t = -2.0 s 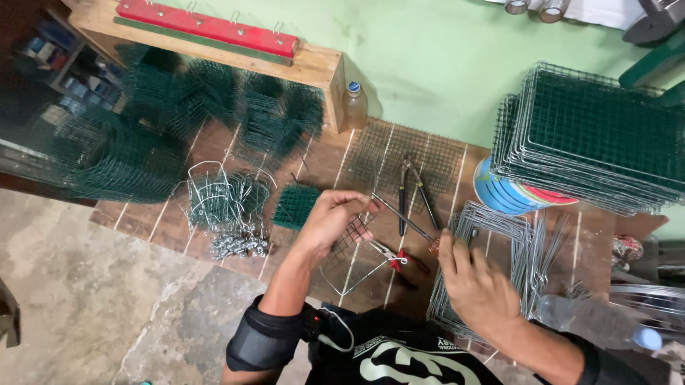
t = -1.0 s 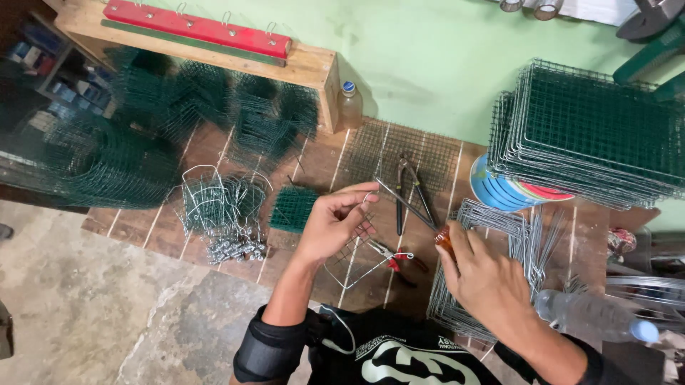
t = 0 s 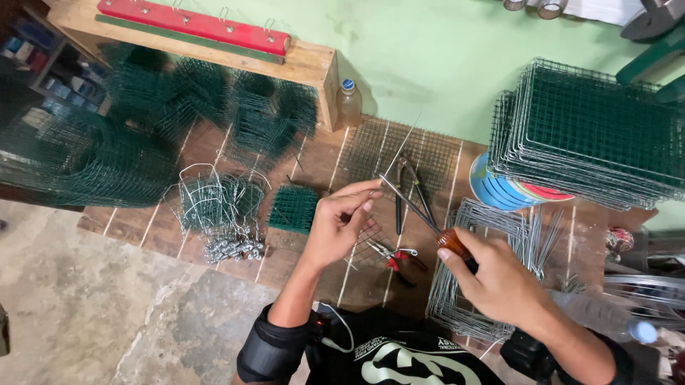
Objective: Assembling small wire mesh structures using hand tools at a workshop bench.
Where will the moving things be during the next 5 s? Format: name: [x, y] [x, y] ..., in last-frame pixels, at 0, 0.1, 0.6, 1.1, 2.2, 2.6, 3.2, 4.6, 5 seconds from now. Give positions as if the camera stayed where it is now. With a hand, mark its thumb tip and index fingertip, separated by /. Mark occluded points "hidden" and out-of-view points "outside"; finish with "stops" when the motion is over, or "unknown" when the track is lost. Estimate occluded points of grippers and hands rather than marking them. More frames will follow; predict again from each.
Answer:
screwdriver with orange and black handle: [439, 231] [439, 231] [440, 231] [438, 230] [441, 241] [438, 251] [435, 245] stops
small mesh piece with bent wire: [369, 230] [370, 233] [373, 230] [361, 200] [365, 226] [364, 223] [366, 234] [368, 246] [368, 253]
left hand: [369, 201]/[381, 197] [368, 202]/[380, 193] [369, 203]/[380, 192] [362, 219]/[386, 206] [366, 200]/[385, 181] [363, 198]/[373, 172] [369, 194]/[375, 176] stops
right hand: [444, 251]/[449, 233] [441, 249]/[449, 254] [449, 239]/[442, 252] [450, 251]/[441, 256] [449, 262]/[437, 255] [445, 273]/[438, 274] [440, 271]/[445, 246] [437, 268]/[447, 237] [434, 271]/[447, 237]

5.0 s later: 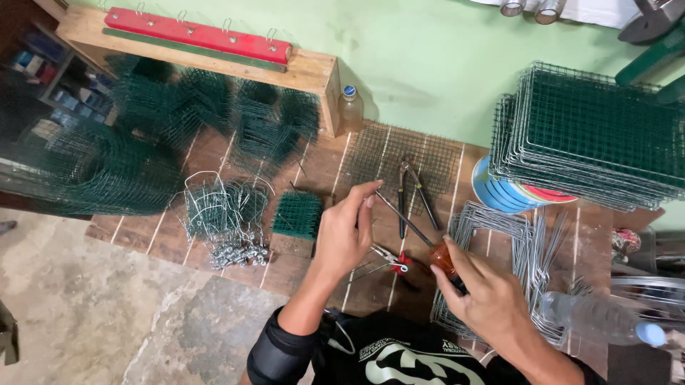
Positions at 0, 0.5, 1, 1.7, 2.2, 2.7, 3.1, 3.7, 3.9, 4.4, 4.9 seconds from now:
screwdriver with orange and black handle: [431, 246] [433, 249] [434, 248] [432, 250] [425, 258] stops
small mesh piece with bent wire: [369, 255] [372, 271] [368, 249] [363, 254] [365, 228] stops
left hand: [369, 198]/[377, 180] [373, 201]/[375, 185] [373, 207]/[378, 179] [372, 205]/[377, 186] [363, 200]/[364, 188] [364, 202]/[371, 180] [359, 199]/[367, 180] [358, 201]/[360, 187] [358, 201]/[360, 190] stops
right hand: [436, 272]/[447, 238] [456, 275]/[454, 242] [440, 274]/[454, 240] [440, 276]/[450, 242] [439, 280]/[426, 265] [433, 278]/[421, 262] [435, 280]/[425, 259] [437, 275]/[418, 265] stops

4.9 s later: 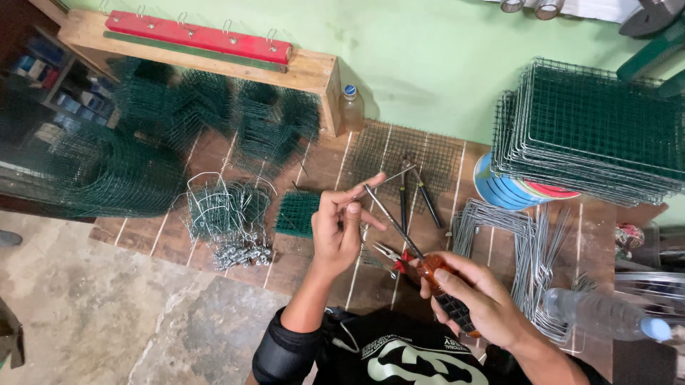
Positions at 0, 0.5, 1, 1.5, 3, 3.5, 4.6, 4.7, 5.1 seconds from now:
screwdriver with orange and black handle: [421, 256] [420, 256] [421, 256] [420, 255] [420, 255] [423, 251] [424, 241] [424, 239] [433, 244]
small mesh piece with bent wire: [365, 230] [365, 230] [365, 232] [366, 232] [365, 227] [366, 224] [372, 261] [366, 261] [357, 247]
left hand: [356, 201]/[358, 192] [356, 201]/[359, 191] [358, 202]/[362, 192] [358, 204]/[362, 192] [360, 201]/[360, 193] [361, 198]/[359, 192] [366, 210]/[366, 197] [365, 204]/[363, 195] [363, 201]/[361, 192]
right hand: [440, 272]/[417, 265] [441, 272]/[418, 265] [441, 270]/[419, 265] [441, 270]/[419, 264] [434, 279]/[419, 251] [432, 275]/[420, 241] [455, 276]/[432, 234] [458, 278]/[437, 233] [443, 269]/[444, 220]

